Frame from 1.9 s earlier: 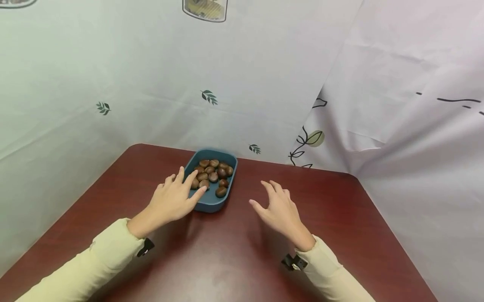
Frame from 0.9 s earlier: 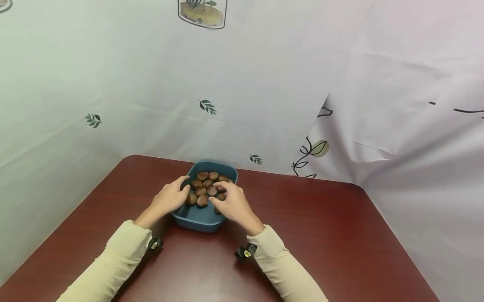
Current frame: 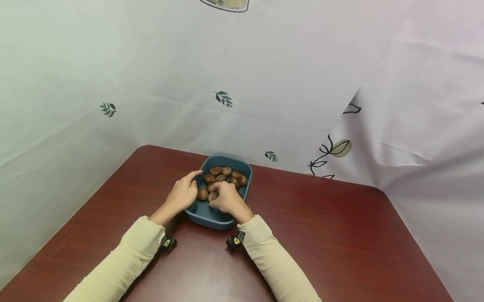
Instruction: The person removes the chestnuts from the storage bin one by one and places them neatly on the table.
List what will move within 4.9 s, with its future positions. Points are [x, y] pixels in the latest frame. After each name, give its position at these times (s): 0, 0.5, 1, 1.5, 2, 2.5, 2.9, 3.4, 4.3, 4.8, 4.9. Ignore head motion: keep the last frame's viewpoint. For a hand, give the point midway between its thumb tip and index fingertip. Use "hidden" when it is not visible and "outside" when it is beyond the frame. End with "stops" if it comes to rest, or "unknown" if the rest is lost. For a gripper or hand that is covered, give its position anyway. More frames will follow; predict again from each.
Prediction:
brown chestnut: [213, 196] [211, 196] [228, 182] [257, 179] [265, 188] stops
brown chestnut: [224, 188] [224, 188] [224, 188] [224, 188] [224, 188] [224, 188] [224, 188] [224, 188] [220, 187] [226, 181] [232, 179]
right hand: [204, 199] [202, 199] [220, 184] [251, 180] [259, 189] [259, 189] [259, 182] [231, 179] [212, 192] [217, 181] [224, 179]

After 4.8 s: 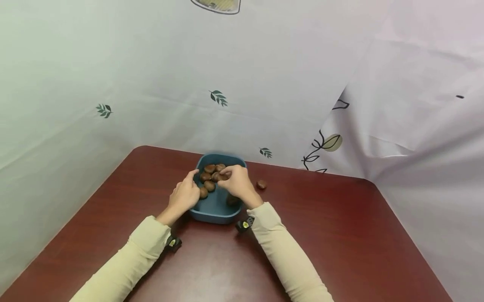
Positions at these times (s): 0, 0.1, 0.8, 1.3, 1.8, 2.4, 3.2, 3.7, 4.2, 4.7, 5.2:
brown chestnut: [223, 178] [229, 175] [270, 177] [273, 185] stops
right hand: [214, 178] [221, 176] [262, 177] [269, 185] [269, 186] [258, 169] [201, 184] [197, 187] [192, 193] stops

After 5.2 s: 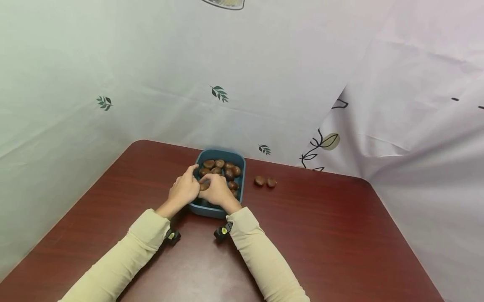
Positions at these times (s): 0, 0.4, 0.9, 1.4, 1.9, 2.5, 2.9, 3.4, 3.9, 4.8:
brown chestnut: [204, 185] [215, 179] [233, 172] [254, 171] [274, 175] [284, 183] stops
right hand: [192, 188] [206, 181] [227, 174] [248, 171] [269, 174] [281, 183] [278, 184] [280, 184] [261, 172] [213, 174]

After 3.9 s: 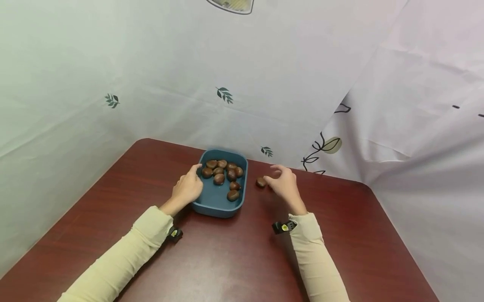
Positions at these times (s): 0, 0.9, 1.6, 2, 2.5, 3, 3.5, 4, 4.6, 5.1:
brown chestnut: [219, 179] [219, 179] [218, 177] [218, 179] [218, 175] [228, 171] [252, 171] [279, 174] [295, 181] [296, 187]
right hand: [264, 173] [216, 174] [210, 178] [208, 181] [209, 176] [220, 170] [245, 170] [273, 174] [290, 180] [293, 186]

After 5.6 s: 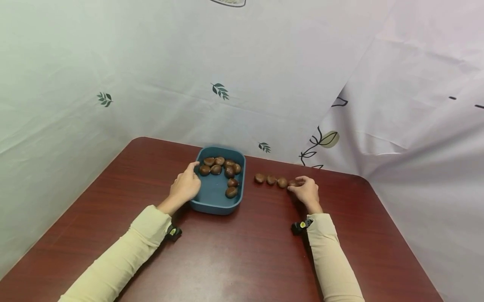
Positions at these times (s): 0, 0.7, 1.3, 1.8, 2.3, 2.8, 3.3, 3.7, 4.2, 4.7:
brown chestnut: [229, 172] [229, 172] [229, 172] [226, 172] [222, 172] [219, 173] [217, 173] [218, 169] [222, 169] [228, 169]
right hand: [290, 184] [278, 173] [237, 166] [218, 164] [214, 170] [212, 174] [209, 174] [208, 171] [213, 169] [220, 169]

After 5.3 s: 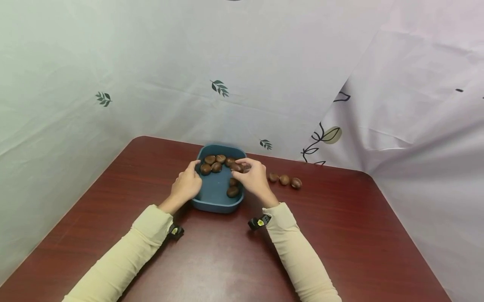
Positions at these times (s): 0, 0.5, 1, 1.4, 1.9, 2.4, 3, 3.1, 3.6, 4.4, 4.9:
brown chestnut: [237, 168] [246, 167] [256, 168] [260, 171] [262, 174] [263, 178] [263, 181] [263, 182] [263, 183] [264, 185] [260, 194]
right hand: [229, 167] [239, 166] [250, 167] [254, 169] [257, 174] [258, 179] [259, 183] [258, 183] [259, 184] [260, 184] [253, 179]

